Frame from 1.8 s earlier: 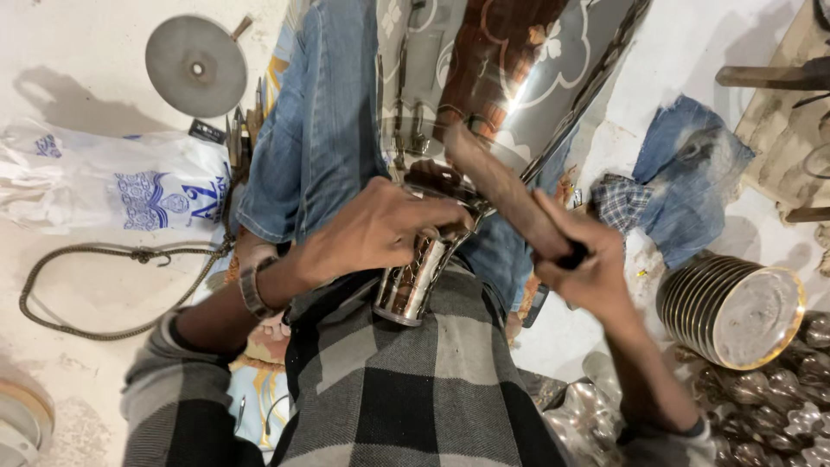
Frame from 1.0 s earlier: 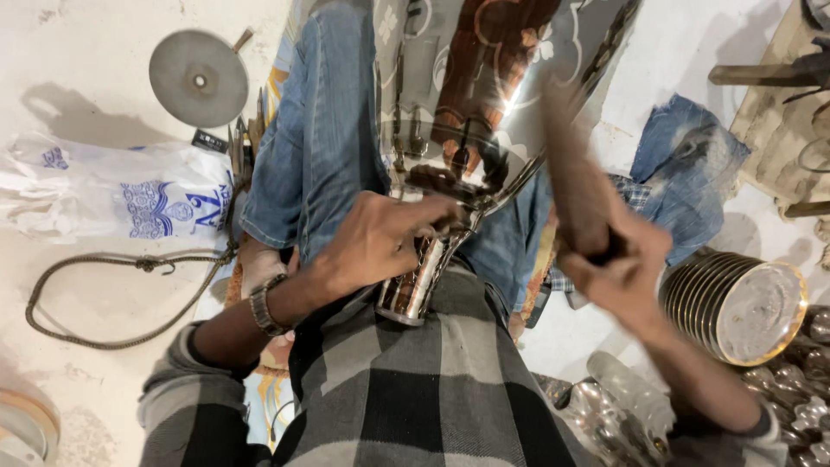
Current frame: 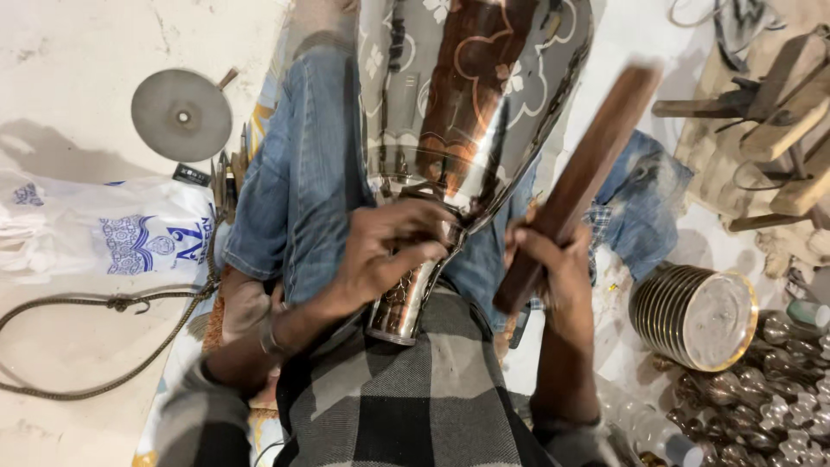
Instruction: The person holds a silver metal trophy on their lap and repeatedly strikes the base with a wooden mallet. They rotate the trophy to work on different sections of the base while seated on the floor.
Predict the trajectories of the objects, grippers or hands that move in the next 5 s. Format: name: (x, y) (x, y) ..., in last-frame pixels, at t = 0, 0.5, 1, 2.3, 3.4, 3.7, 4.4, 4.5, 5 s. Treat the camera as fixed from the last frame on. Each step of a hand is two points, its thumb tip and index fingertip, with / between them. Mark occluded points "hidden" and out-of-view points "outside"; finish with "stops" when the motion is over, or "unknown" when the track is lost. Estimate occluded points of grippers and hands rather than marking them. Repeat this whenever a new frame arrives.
wooden stick mallet: (580, 184) (515, 271) (570, 322) (495, 317) (519, 349) (517, 297) (538, 194) (505, 167) (401, 118)
small metal chisel: (430, 248) (454, 270) (451, 276) (425, 296) (422, 285) (420, 271) (394, 246) (391, 242) (374, 225)
left hand: (439, 238)/(451, 220) (415, 259)/(465, 260) (433, 271)/(462, 275) (404, 275)/(433, 294) (397, 251)/(434, 279) (406, 266)/(430, 266) (381, 246)/(411, 231) (375, 245)/(406, 220) (372, 249)/(382, 223)
right hand: (518, 238)/(526, 224) (475, 300)/(486, 290) (498, 315)/(513, 313) (463, 325)/(471, 328) (502, 307)/(510, 313) (514, 313)/(520, 307) (521, 232)/(522, 225) (501, 222)/(496, 220) (456, 172)/(460, 159)

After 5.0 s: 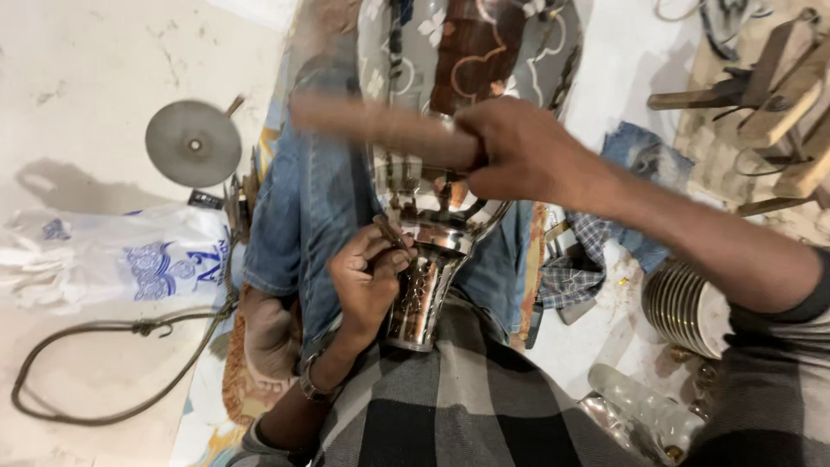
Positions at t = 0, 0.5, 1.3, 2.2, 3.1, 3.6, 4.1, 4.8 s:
wooden stick mallet: (415, 134) (426, 159) (465, 199) (564, 332) (460, 183) (399, 162) (415, 148) (529, 221)
small metal chisel: (392, 233) (379, 237) (445, 254) (442, 290) (374, 232) (379, 232) (390, 225) (392, 224)
left hand: (391, 256)/(399, 231) (394, 245)/(389, 232) (414, 273)/(449, 242) (425, 285)/(444, 291) (389, 247)/(379, 220) (389, 238)/(372, 213) (385, 244)/(392, 211) (390, 247)/(425, 218)
right hand: (469, 182)/(472, 169) (448, 179)/(459, 157) (483, 253)/(487, 233) (535, 293)/(544, 299) (510, 235)/(485, 170) (448, 191)/(406, 143) (479, 171)/(422, 130) (538, 240)/(540, 207)

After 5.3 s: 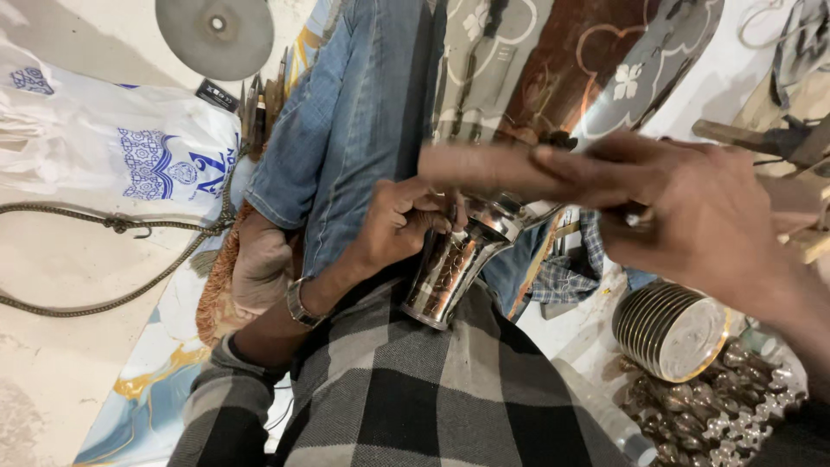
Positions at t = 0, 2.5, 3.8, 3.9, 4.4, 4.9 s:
silver engraved metal trophy: (532, 104) (549, 110) (549, 166) stops
wooden stick mallet: (558, 175) (647, 177) (608, 210) (612, 219) (564, 234) (540, 220)
small metal chisel: (454, 208) hidden hidden (515, 175) (493, 261) (501, 264)
right hand: (602, 200)/(562, 165) (590, 161)/(603, 172) (564, 204)/(567, 191) (564, 209)/(563, 201) (566, 273)/(583, 247) (583, 274)/(596, 226)

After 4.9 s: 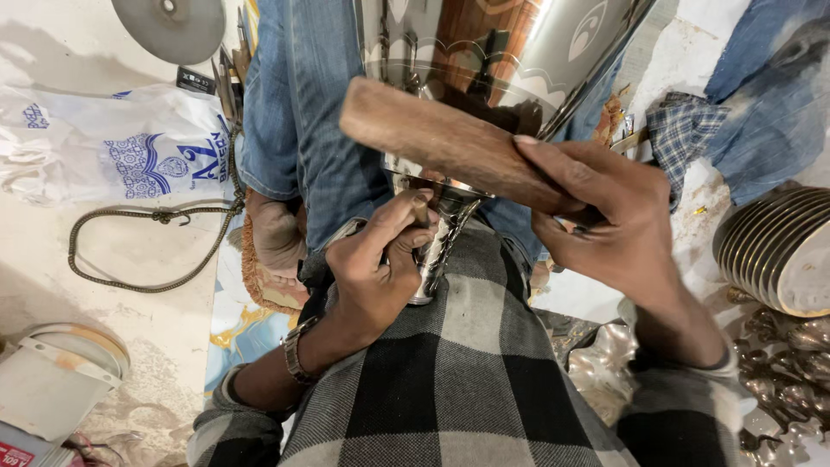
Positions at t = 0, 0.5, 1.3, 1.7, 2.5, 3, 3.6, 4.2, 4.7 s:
wooden stick mallet: (467, 149) (506, 108) (610, 195) (571, 210) (554, 275) (570, 202) (503, 98) (475, 117) (552, 153)
small metal chisel: (421, 214) (441, 215) (472, 217) (474, 229) (485, 257) (456, 214) (423, 208) (412, 217) (443, 231)
left hand: (415, 223)/(417, 187) (412, 224)/(420, 191) (425, 251)/(471, 198) (420, 254)/(469, 210) (431, 235)/(498, 240) (414, 248)/(449, 196) (405, 237)/(418, 191) (396, 241)/(402, 204) (431, 219)/(452, 181)
right hand: (543, 211)/(537, 145) (605, 187)/(575, 157) (603, 264)/(598, 229) (584, 265)/(597, 205) (557, 302)/(563, 299) (601, 256)/(595, 210) (580, 192)/(543, 143) (571, 189)/(522, 140) (522, 222)/(537, 168)

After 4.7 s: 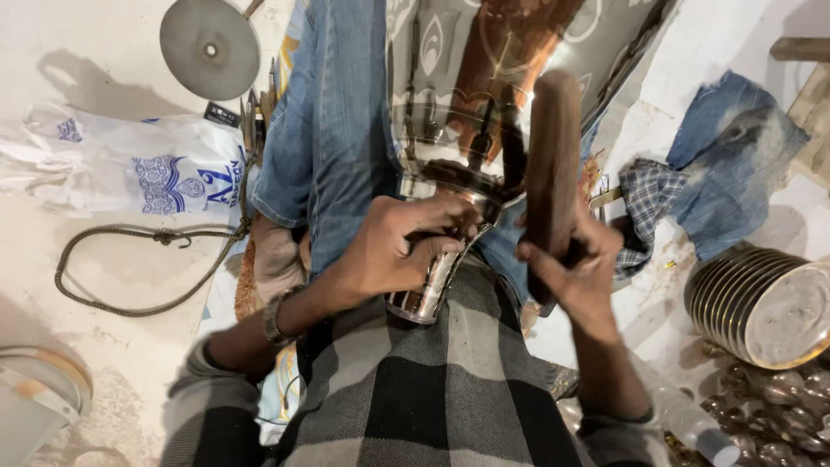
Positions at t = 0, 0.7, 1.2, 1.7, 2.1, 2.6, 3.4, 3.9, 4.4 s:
wooden stick mallet: (551, 188) (567, 308) (550, 286) (580, 242) (534, 204) (501, 161) (484, 162) (507, 114) (627, 261)
small metal chisel: (455, 252) (489, 272) (488, 251) (471, 233) (453, 225) hidden hidden hidden (490, 253)
left hand: (445, 239)/(468, 204) (445, 247)/(500, 258) (428, 247)/(488, 235) (422, 252)/(464, 219) (423, 260)/(447, 207) (419, 237)/(436, 210) (429, 232)/(428, 206) (428, 237)/(440, 212) (429, 250)/(491, 230)
right hand: (525, 248)/(539, 199) (532, 324)/(555, 304) (563, 314)/(583, 286) (593, 292)/(592, 266) (595, 248)/(579, 223) (571, 224)/(532, 184) (550, 219)/(534, 158) (564, 192)/(544, 138) (565, 309)/(588, 269)

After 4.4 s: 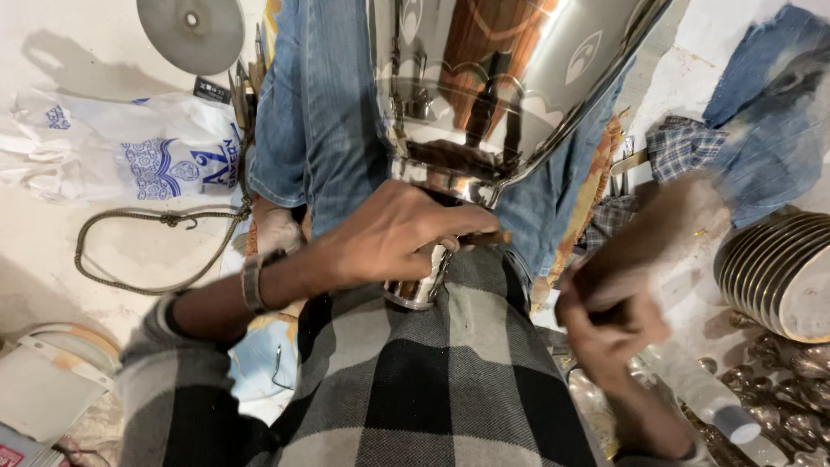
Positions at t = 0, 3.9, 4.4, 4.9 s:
silver engraved metal trophy: (482, 78) (473, 147) stops
wooden stick mallet: (638, 246) (570, 174) (588, 224) (555, 285)
small metal chisel: (486, 239) hidden (485, 270) (501, 290)
right hand: (569, 296)/(594, 256) (543, 144)/(544, 141) (552, 255)/(568, 231) (557, 320)/(579, 278)

